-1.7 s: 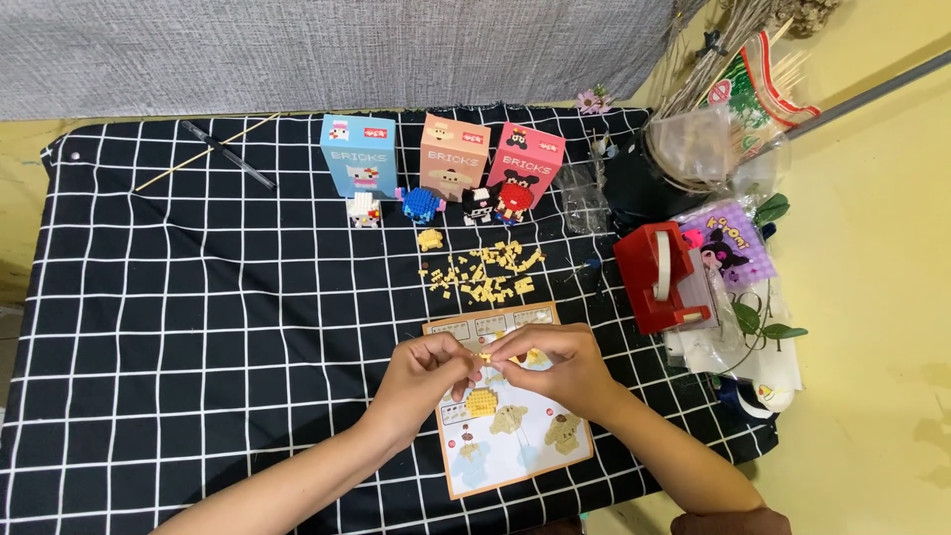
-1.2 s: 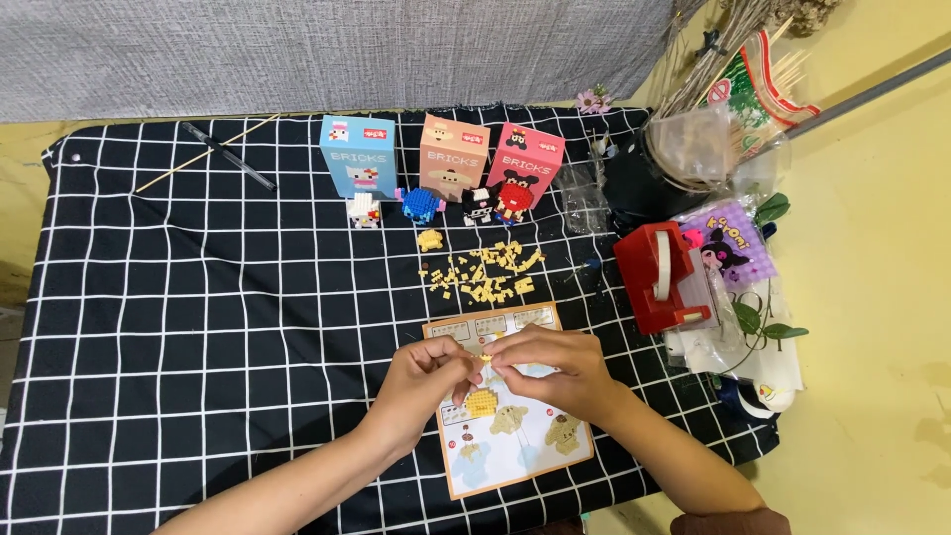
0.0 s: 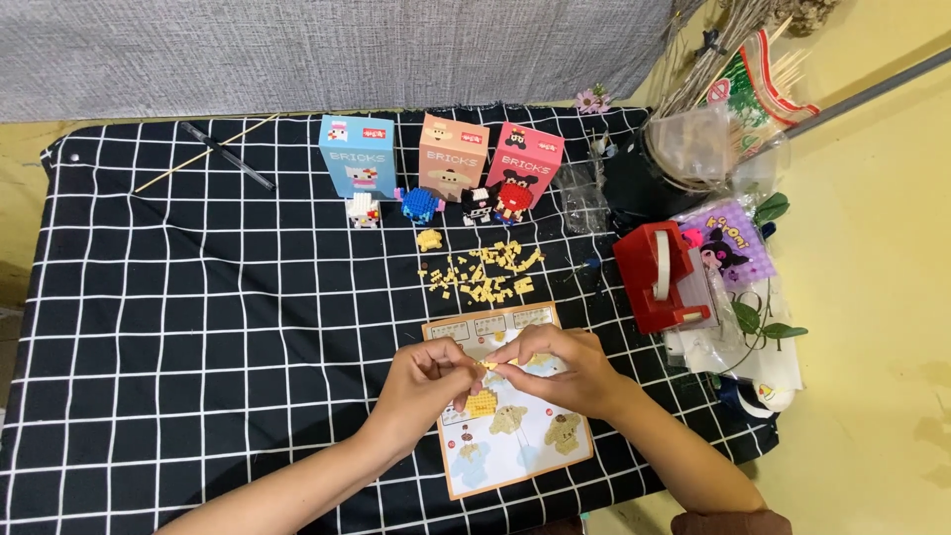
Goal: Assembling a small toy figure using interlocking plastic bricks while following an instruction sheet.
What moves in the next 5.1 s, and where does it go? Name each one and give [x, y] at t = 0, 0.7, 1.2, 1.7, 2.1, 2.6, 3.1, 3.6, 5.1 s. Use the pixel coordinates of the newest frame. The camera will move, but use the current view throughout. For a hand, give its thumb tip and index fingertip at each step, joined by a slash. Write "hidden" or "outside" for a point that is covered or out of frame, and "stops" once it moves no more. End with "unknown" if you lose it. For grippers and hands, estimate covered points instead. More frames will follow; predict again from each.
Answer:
orange-bordered instruction sheet: [508, 401] [508, 401] [508, 401] [508, 401] [508, 401] [508, 401] [508, 401] [508, 401] [502, 379]
small yellow brick strip: [487, 364] [491, 353] [488, 354] [492, 362] [492, 364] [467, 370] [448, 375] [435, 377] [435, 377]
left hand: [475, 374]/[478, 383] [484, 361]/[493, 366] [479, 363]/[484, 365] [483, 369]/[488, 360] [483, 377]/[485, 359] [445, 365]/[451, 339] [438, 379]/[435, 372] [451, 426]/[439, 385] [447, 415]/[433, 370]
right hand: [498, 376]/[518, 365] [502, 369]/[519, 358] [500, 372]/[516, 354] [501, 382]/[515, 363] [499, 384]/[511, 368] [502, 351]/[494, 348] [483, 357]/[477, 365] [491, 375]/[489, 375] [490, 397]/[490, 376]

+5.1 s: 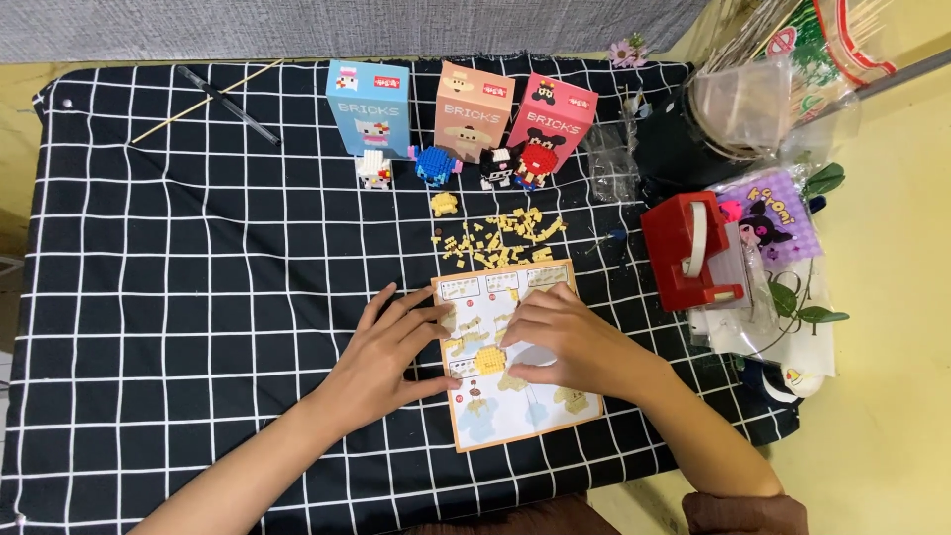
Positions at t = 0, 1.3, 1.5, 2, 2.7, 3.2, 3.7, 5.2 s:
left hand: [460, 388]/[447, 341] [456, 383]/[447, 333] [451, 364]/[445, 339] [455, 367]/[450, 341] [486, 387]/[477, 358] [477, 382]/[468, 358] stops
right hand: [505, 372]/[506, 350] [485, 383]/[492, 375] [481, 385]/[489, 376] [498, 372]/[494, 368] [502, 336]/[504, 340] [502, 363]/[502, 368] [496, 366]/[495, 372] [493, 374]/[497, 377]

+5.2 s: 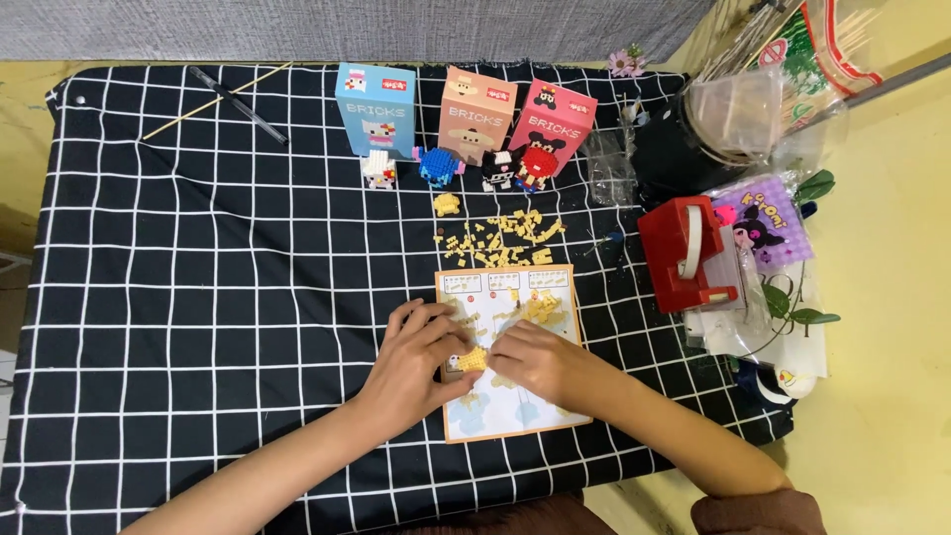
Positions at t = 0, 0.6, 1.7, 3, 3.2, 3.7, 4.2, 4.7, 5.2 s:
flat yellow brick assembly: [473, 360] [471, 358] [475, 357] [479, 382] [480, 362] [488, 326] [508, 320] [484, 341] [484, 348]
left hand: [477, 374]/[467, 355] [476, 372]/[470, 350] [476, 365]/[471, 359] [478, 389]/[469, 380] [476, 371]/[470, 366] [463, 344]/[461, 326] [450, 356]/[445, 348] [452, 349]/[456, 339] [459, 360]/[463, 360]
right hand: [492, 371]/[497, 374] [495, 366]/[476, 351] [490, 360]/[481, 349] [492, 387]/[493, 372] [500, 363]/[493, 354] [505, 332]/[501, 316] [520, 324]/[517, 308] [503, 348]/[496, 332] [500, 359]/[502, 349]

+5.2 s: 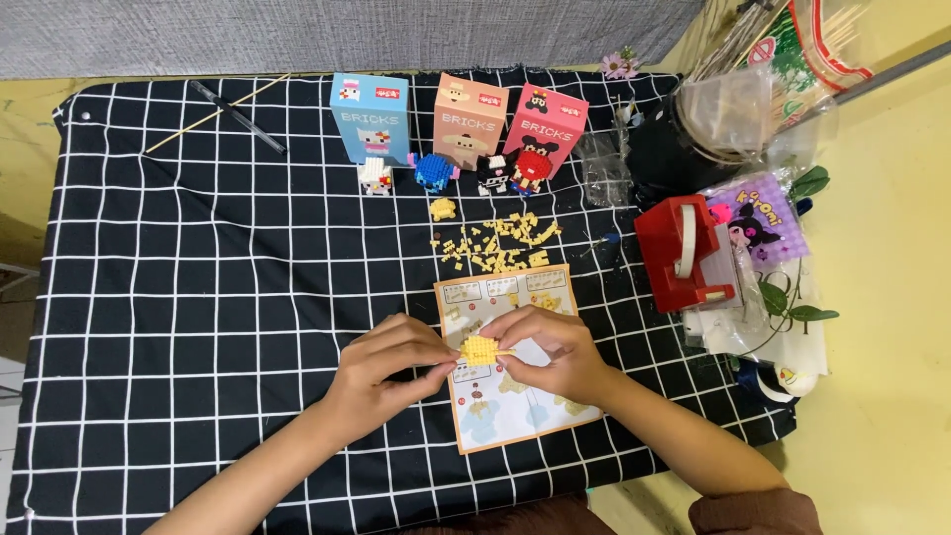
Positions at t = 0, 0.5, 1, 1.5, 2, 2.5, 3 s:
flat yellow brick assembly: [478, 349] [480, 346] [474, 353] [473, 356] [472, 359] [472, 363] [471, 368]
left hand: [453, 361]/[457, 361] [450, 360]/[452, 358] [455, 363]/[455, 362] [450, 364]/[455, 362] [450, 368]/[455, 365] [453, 382]/[460, 366] [454, 385]/[455, 371]
right hand: [496, 361]/[498, 350] [499, 359]/[500, 347] [495, 363]/[487, 356] [492, 366]/[484, 358] [490, 367]/[483, 360] [489, 373]/[485, 362] [488, 378]/[484, 365]

